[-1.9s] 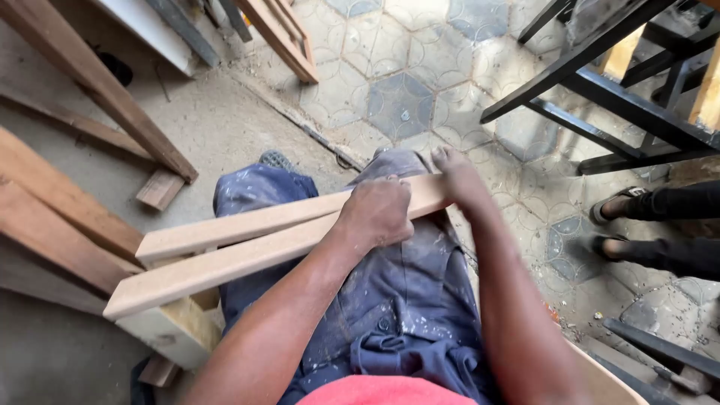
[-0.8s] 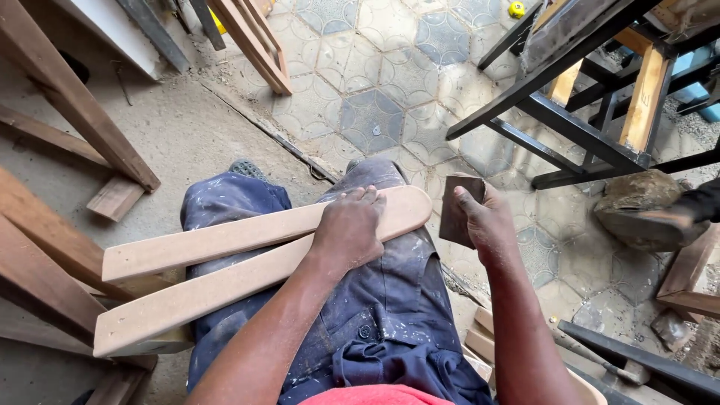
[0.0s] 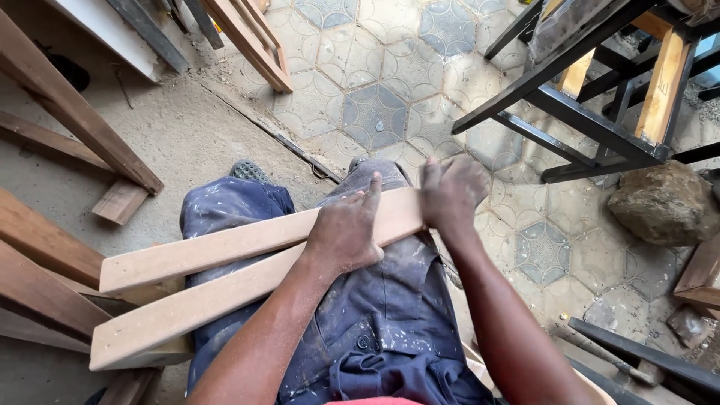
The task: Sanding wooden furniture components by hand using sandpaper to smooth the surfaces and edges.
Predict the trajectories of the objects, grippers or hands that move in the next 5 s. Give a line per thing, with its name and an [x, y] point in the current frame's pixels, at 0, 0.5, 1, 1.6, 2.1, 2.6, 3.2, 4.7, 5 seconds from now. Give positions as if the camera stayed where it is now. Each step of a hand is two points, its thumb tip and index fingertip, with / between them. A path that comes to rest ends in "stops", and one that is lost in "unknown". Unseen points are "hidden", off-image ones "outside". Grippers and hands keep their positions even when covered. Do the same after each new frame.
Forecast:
V-shaped wooden furniture piece with end blocks: [264, 253] [258, 251] [248, 252] [241, 256] [259, 261] [230, 259] [229, 242] [237, 265] [231, 258]
small folded gray sandpaper: [428, 191] [430, 197] [433, 202] [434, 189] [420, 207] [420, 206] [404, 167] hidden [403, 199]
left hand: [365, 240]/[374, 171] [374, 237]/[375, 164] [382, 242]/[376, 184] [375, 235]/[370, 192] [382, 247]/[373, 225] [329, 248]/[320, 239] [310, 224]/[294, 224] [319, 249]/[304, 249] [322, 240]/[303, 239]
right hand: [425, 160]/[445, 170] [413, 157]/[425, 167] [432, 167]/[426, 181] [424, 155]/[409, 157] [427, 181]/[425, 192] [416, 165]/[422, 180] [391, 119]/[414, 133] [295, 218]/[314, 208] [392, 161]/[408, 163]

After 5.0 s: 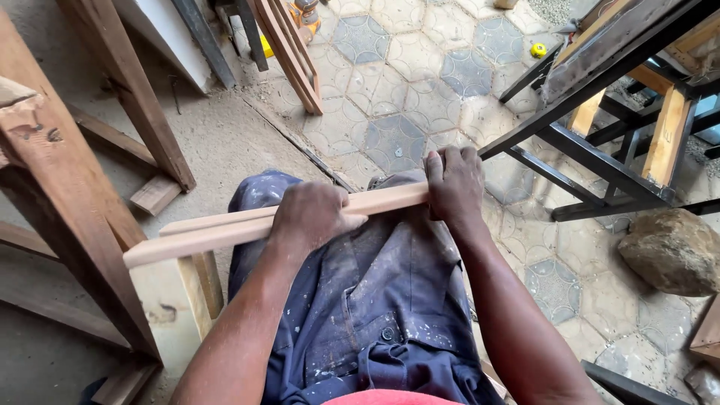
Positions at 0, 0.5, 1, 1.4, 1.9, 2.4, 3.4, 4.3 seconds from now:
V-shaped wooden furniture piece with end blocks: [276, 223] [303, 211] [331, 200] [335, 195] [334, 194] [332, 192] [335, 201] [330, 204]
small folded gray sandpaper: [431, 189] [401, 196] [470, 200] [448, 194] [459, 188] [447, 168] hidden [450, 203]
left hand: [356, 216]/[339, 215] [283, 213]/[291, 220] [327, 196]/[326, 199] [323, 192]/[323, 195] [320, 190]/[322, 194] [316, 191]/[317, 201] [318, 199]/[320, 206] [308, 202]/[312, 205]
right hand: [425, 152]/[437, 159] [402, 159]/[413, 165] [465, 158]/[478, 176] [448, 167]/[454, 169] [453, 146]/[469, 161] [442, 143]/[448, 132] [415, 146]/[439, 152] [449, 182]/[441, 167]

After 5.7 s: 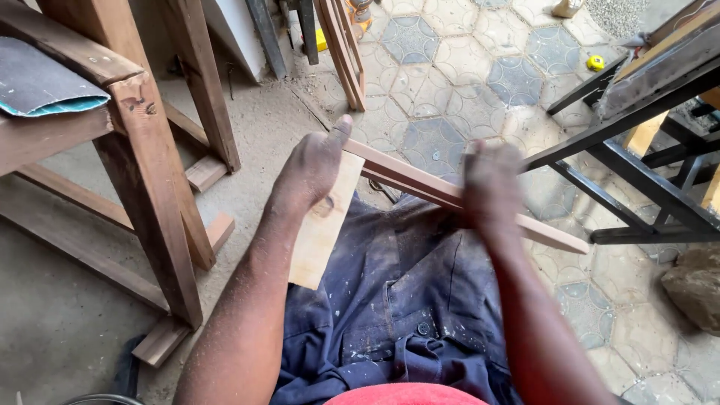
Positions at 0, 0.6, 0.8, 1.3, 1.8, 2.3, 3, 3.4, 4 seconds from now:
V-shaped wooden furniture piece with end blocks: [416, 185] [414, 180] [415, 179] [420, 179] [418, 185] [425, 186] [426, 184] [430, 186] [434, 184]
small folded gray sandpaper: [467, 186] [484, 181] [449, 182] [390, 211] [365, 209] [386, 224] [382, 203] [382, 208] [386, 198]
left hand: [352, 119]/[348, 169] [343, 111]/[344, 154] [318, 128]/[323, 144] [300, 144]/[323, 159] [335, 185]/[342, 196] [330, 180]/[323, 188] [331, 182]/[333, 190] [335, 178]/[329, 183] [330, 177]/[333, 182]
right hand: [480, 137]/[479, 157] [492, 132]/[502, 146] [457, 133]/[461, 135] [404, 222]/[387, 211] [368, 224]/[351, 203] [399, 253]/[376, 212] [353, 222]/[334, 197] [372, 219]/[355, 204] [352, 215]/[337, 201]

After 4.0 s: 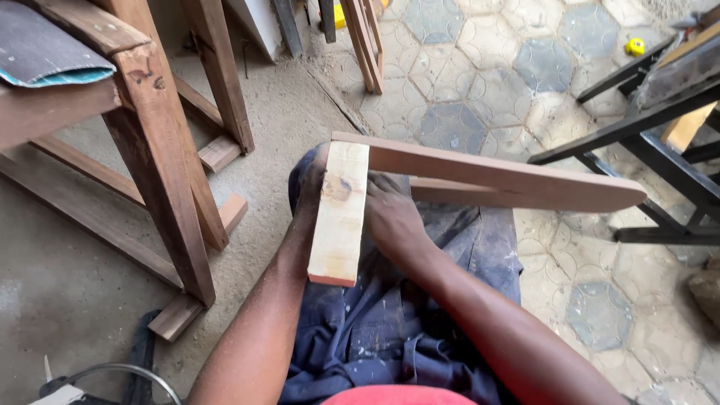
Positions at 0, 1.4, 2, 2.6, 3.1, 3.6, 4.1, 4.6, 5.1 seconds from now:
small folded gray sandpaper: [394, 186] [389, 191] [398, 181] [423, 201] [399, 190] [405, 190] [405, 200] [418, 198] [408, 203]
left hand: [336, 164]/[340, 168] [342, 166]/[359, 175] [346, 157]/[364, 161] [309, 187]/[325, 186] [311, 197]/[328, 195] [315, 199]/[330, 197] [319, 198]/[333, 196] stops
right hand: [359, 203]/[343, 188] [402, 208]/[383, 184] [376, 197]/[355, 190] [410, 208]/[394, 192] [363, 200]/[352, 187] [384, 208]/[360, 183] [406, 216]/[382, 189] [409, 212]/[394, 190] [420, 227]/[416, 187]

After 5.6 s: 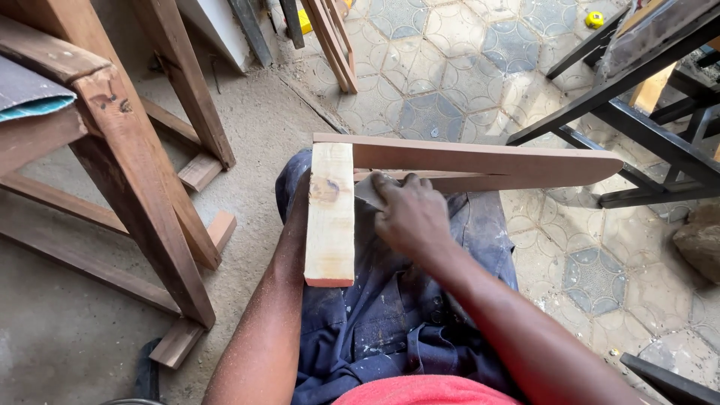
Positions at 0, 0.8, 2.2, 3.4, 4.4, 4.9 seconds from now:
V-shaped wooden furniture piece with end blocks: [422, 160] [407, 166] [406, 157] [419, 161] [416, 163] [417, 156]
small folded gray sandpaper: [371, 191] [389, 196] [438, 186] [398, 188] [408, 193] [430, 186]
right hand: [382, 209]/[375, 180] [401, 214]/[397, 185] [447, 208]/[451, 171] [411, 211]/[405, 181] [421, 214]/[416, 184] [437, 206]/[441, 177]

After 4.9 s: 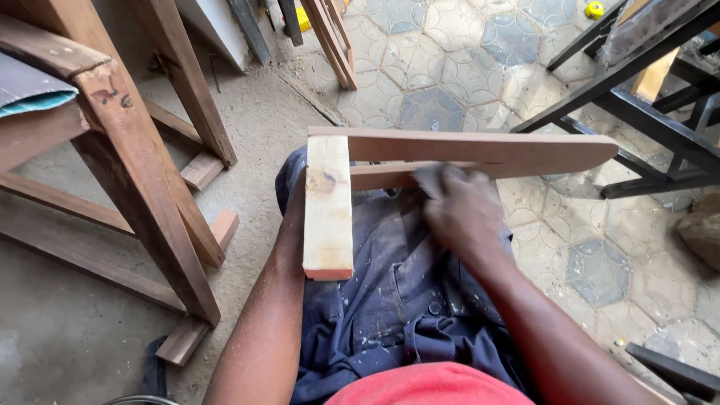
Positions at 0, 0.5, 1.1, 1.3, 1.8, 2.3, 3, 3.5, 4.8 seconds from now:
V-shaped wooden furniture piece with end blocks: [416, 152] [413, 156] [412, 162] [418, 159] [419, 159] [405, 145] [390, 156] [409, 190] [416, 182]
small folded gray sandpaper: [431, 181] [361, 190] [419, 192] [363, 203] [406, 198] [437, 194] [456, 177] [440, 220] [406, 227]
left hand: [325, 202]/[333, 204] [339, 171]/[351, 175] [328, 176]/[321, 195] [335, 163]/[345, 171] [306, 137]/[315, 149] [357, 154]/[346, 131] [370, 244]/[375, 202] [374, 231]/[361, 243] [367, 211]/[364, 201]
right hand: [438, 201]/[442, 172] [370, 209]/[357, 179] [433, 213]/[431, 175] [366, 228]/[355, 182] [413, 224]/[408, 177] [418, 215]/[429, 157] [446, 199]/[449, 153] [431, 245]/[425, 197] [418, 242]/[391, 219]

